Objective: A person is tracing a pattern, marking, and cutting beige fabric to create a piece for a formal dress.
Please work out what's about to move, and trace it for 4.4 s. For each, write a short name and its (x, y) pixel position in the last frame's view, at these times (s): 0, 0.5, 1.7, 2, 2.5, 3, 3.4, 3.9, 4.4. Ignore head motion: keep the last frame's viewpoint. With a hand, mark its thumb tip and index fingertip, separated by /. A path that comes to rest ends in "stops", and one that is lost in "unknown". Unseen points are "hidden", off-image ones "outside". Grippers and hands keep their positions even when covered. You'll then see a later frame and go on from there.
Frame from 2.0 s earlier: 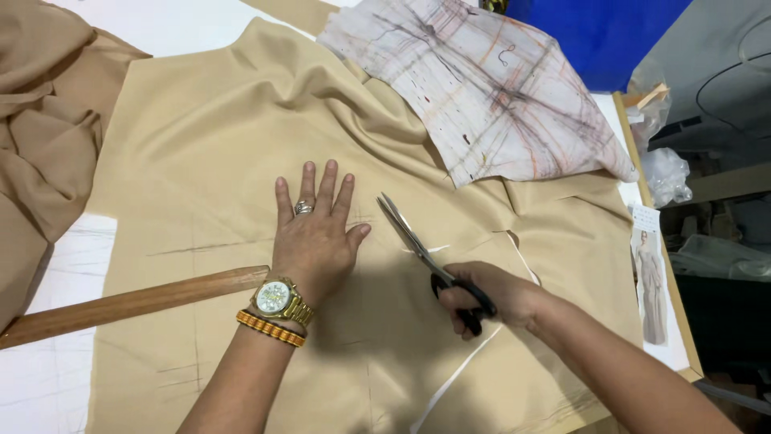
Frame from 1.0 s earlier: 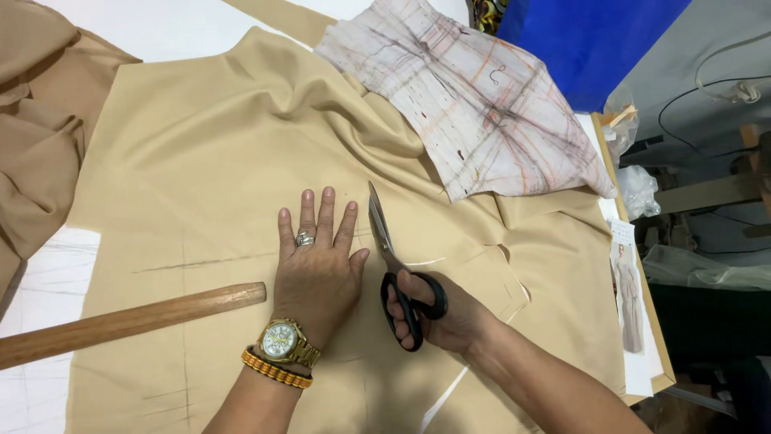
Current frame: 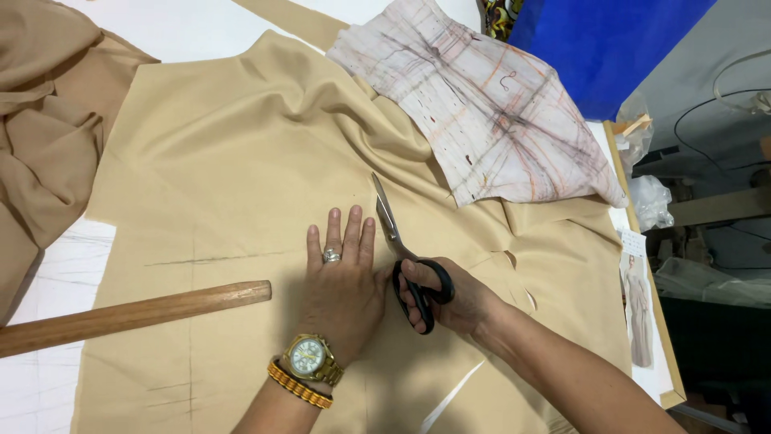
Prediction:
black-handled scissors: (404, 254) (429, 230) (442, 190) (427, 191) (415, 191) (408, 193) (397, 196) (379, 199) (358, 201)
right hand: (399, 257)/(402, 288) (437, 259)/(447, 255) (474, 226)/(464, 208) (457, 230)/(457, 203) (445, 230)/(448, 202) (441, 232)/(452, 201) (431, 238)/(436, 208) (414, 240)/(418, 209) (394, 244)/(396, 208)

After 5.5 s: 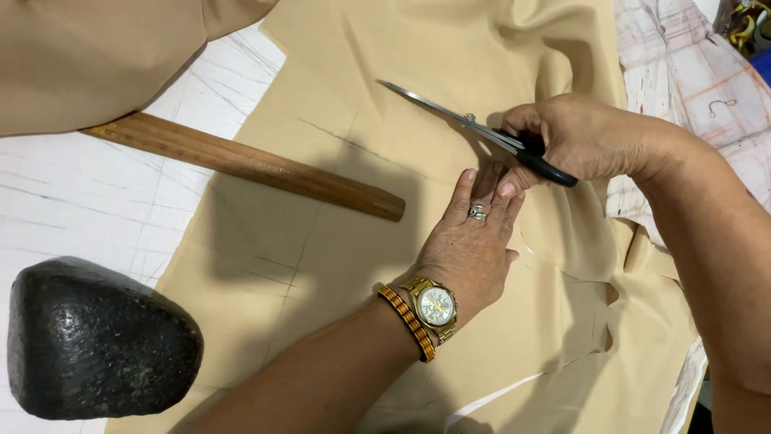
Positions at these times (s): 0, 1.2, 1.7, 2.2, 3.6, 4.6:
black-handled scissors: (487, 131) (428, 105) (406, 99) (516, 122) (602, 343) (621, 357)
black stone weight: (102, 342) (102, 342) (102, 342) (102, 342) (118, 339) outside
left hand: (517, 253)/(520, 189) (517, 251)/(521, 189) (518, 255)/(523, 194) (526, 258)/(507, 217) (204, 396)/(137, 307) (292, 387)/(274, 292)
right hand: (503, 198)/(520, 169) (445, 177)/(472, 140) (426, 175)/(435, 134) (469, 186)/(511, 162) (555, 352)/(592, 354) (569, 368)/(612, 372)

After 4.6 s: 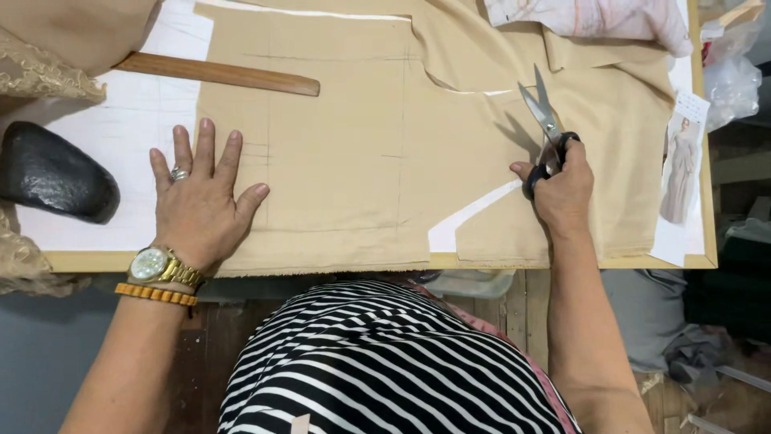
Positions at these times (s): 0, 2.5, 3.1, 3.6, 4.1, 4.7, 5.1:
black-handled scissors: (551, 133) (501, 259) (479, 256) (468, 250) (467, 250) (463, 252) (462, 257)
beige fabric with traced pattern: (343, 151) (350, 163) (343, 168) (345, 168) stops
left hand: (263, 187)/(234, 132) (332, 119)/(307, 99) (382, 268)/(387, 252) (373, 266)/(386, 251) stops
right hand: (515, 164)/(552, 151) (535, 302)/(544, 274) (512, 287)/(510, 272) (497, 273)/(493, 265) (494, 273)/(493, 265) (497, 276)/(494, 265) (492, 287)/(494, 268)

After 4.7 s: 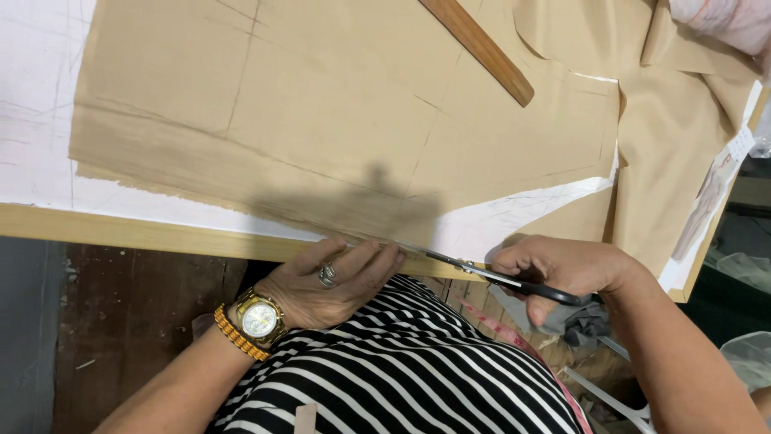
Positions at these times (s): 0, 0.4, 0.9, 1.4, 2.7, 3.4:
black-handled scissors: (484, 272) (477, 273) (461, 271) (440, 266) (397, 253) (350, 247)
beige fabric with traced pattern: (347, 115) (344, 113) (341, 113) (329, 108) (303, 96) (303, 87)
left hand: (376, 276)/(395, 260) (374, 281)/(393, 263) (366, 289)/(392, 274) (356, 295)/(385, 277) (345, 301)/(360, 288) (341, 303)/(357, 291)
right hand: (526, 322)/(513, 293) (511, 326)/(508, 293) (491, 330)/(492, 297) (470, 328)/(467, 290) (423, 318)/(445, 270) (379, 310)/(408, 268)

